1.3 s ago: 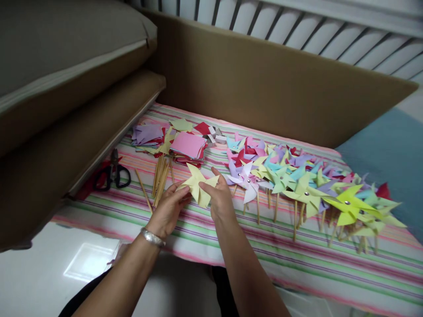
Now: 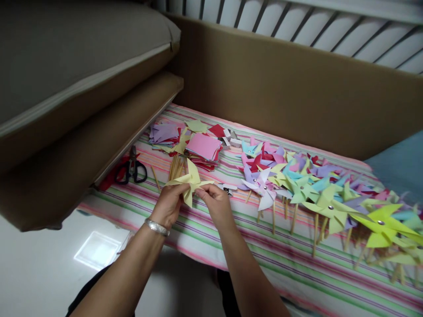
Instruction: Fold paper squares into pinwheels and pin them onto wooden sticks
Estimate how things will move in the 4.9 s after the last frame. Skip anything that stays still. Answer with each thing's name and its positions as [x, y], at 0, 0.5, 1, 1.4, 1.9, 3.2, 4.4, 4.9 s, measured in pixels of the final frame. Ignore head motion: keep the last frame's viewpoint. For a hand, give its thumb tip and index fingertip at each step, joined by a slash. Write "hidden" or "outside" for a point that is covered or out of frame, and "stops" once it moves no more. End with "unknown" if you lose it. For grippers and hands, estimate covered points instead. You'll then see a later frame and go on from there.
pale yellow paper pinwheel: [190, 182] [195, 183] [196, 184] [197, 184] [193, 183] [169, 174] hidden hidden
left hand: [193, 184]/[192, 177] [199, 186]/[198, 181] [199, 186]/[199, 181] [200, 186]/[200, 180] [197, 183]/[196, 177] [170, 175]/[168, 171] unknown
right hand: [197, 189]/[195, 191] [199, 188]/[201, 194] [199, 187]/[202, 195] [199, 187]/[203, 196] [206, 185]/[207, 188] [231, 182]/[229, 182] [225, 192]/[222, 191] [225, 188]/[224, 186]

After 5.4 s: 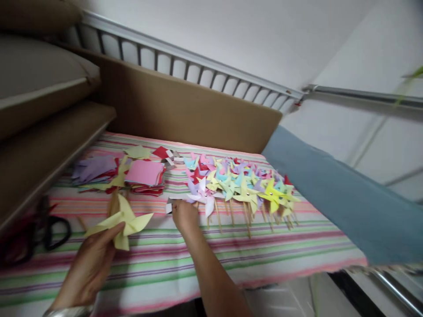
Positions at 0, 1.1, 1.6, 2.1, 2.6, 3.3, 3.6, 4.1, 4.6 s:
pale yellow paper pinwheel: [126, 222] [120, 226] [123, 226] [134, 220] [134, 221] stops
small metal pin: hidden hidden [152, 225] [139, 230] hidden hidden hidden hidden hidden
left hand: [127, 222]/[125, 215] [122, 223]/[125, 217] [125, 223]/[127, 216] [135, 223]/[139, 216] [136, 224]/[140, 217] stops
right hand: [175, 206]/[172, 209] [170, 208]/[172, 212] [148, 221]/[152, 221] [140, 228]/[138, 230] stops

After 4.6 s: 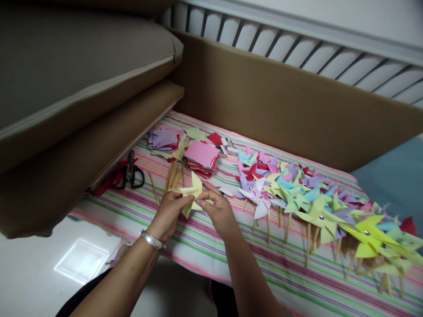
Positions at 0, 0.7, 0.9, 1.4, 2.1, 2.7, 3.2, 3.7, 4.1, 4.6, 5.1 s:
pale yellow paper pinwheel: [193, 193] [193, 193] [193, 193] [187, 191] [177, 186] [185, 190] [189, 191] [190, 192] [192, 191] [189, 192] [174, 183]
small metal pin: hidden hidden hidden [203, 199] [200, 198] [189, 198] hidden hidden hidden hidden [201, 205]
left hand: [197, 196]/[199, 194] [197, 196]/[200, 194] [196, 195]/[197, 194] [188, 189]/[188, 184] [177, 184]/[175, 181] [188, 189]/[188, 186] [192, 193]/[194, 186] [194, 193]/[195, 190] [196, 196]/[197, 191] [192, 193]/[193, 189] [174, 183]/[172, 179]

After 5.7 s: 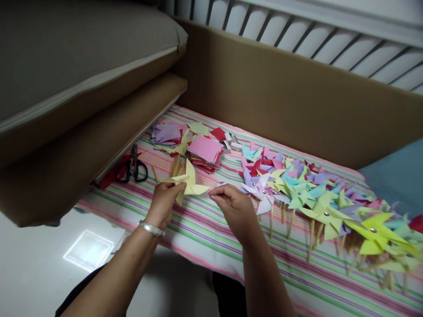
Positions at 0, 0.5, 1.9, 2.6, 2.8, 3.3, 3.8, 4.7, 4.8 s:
pale yellow paper pinwheel: [188, 182] [199, 184] [199, 186] [200, 186] [200, 185] [203, 186] [201, 185] [196, 186] [179, 180]
small metal pin: [210, 195] [200, 195] hidden hidden hidden hidden hidden hidden hidden
left hand: [188, 183]/[187, 180] [200, 188]/[200, 182] [200, 190]/[202, 188] [202, 191]/[203, 188] [202, 191]/[203, 187] [204, 194]/[204, 188] [202, 193]/[203, 187] [193, 190]/[194, 182] [176, 182]/[178, 174]
right hand: [213, 194]/[209, 195] [202, 194]/[200, 194] [202, 193]/[201, 194] [201, 194]/[200, 194] [202, 193]/[202, 193] [204, 193]/[207, 195] [202, 193]/[206, 193] [197, 193]/[201, 173] [200, 194]/[206, 172]

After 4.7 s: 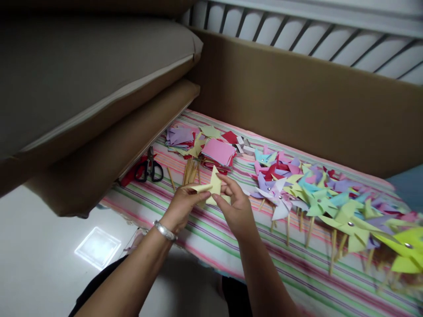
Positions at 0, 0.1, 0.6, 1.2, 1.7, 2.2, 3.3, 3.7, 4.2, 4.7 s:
pale yellow paper pinwheel: [213, 187] [197, 180] [149, 171] [139, 164] [197, 187] [237, 195] [227, 196] [227, 196] [226, 195] [224, 194]
thin wooden stick: [198, 173] [198, 173] [198, 173] [199, 169] [223, 192] [228, 184] [222, 188] stops
left hand: [210, 191]/[211, 183] [195, 182]/[196, 174] [146, 171]/[149, 161] [135, 165]/[140, 157] [193, 187]/[195, 182] [236, 193]/[240, 193] [225, 193]/[227, 192] [227, 191]/[227, 191] stops
right hand: [214, 193]/[218, 175] [217, 195]/[223, 173] [205, 195]/[198, 190] [195, 173]/[194, 173] [220, 179]/[219, 176] [239, 184]/[237, 184] [231, 187]/[228, 187] [231, 188]/[228, 187] [229, 188]/[227, 187] [227, 191]/[226, 187]

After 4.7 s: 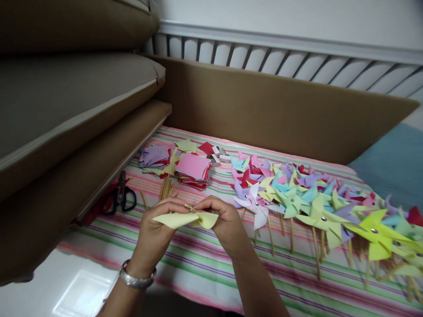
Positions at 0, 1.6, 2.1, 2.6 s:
right hand: [195, 213]/[193, 209] [182, 211]/[183, 202] [183, 212]/[184, 203] [195, 232]/[191, 219]

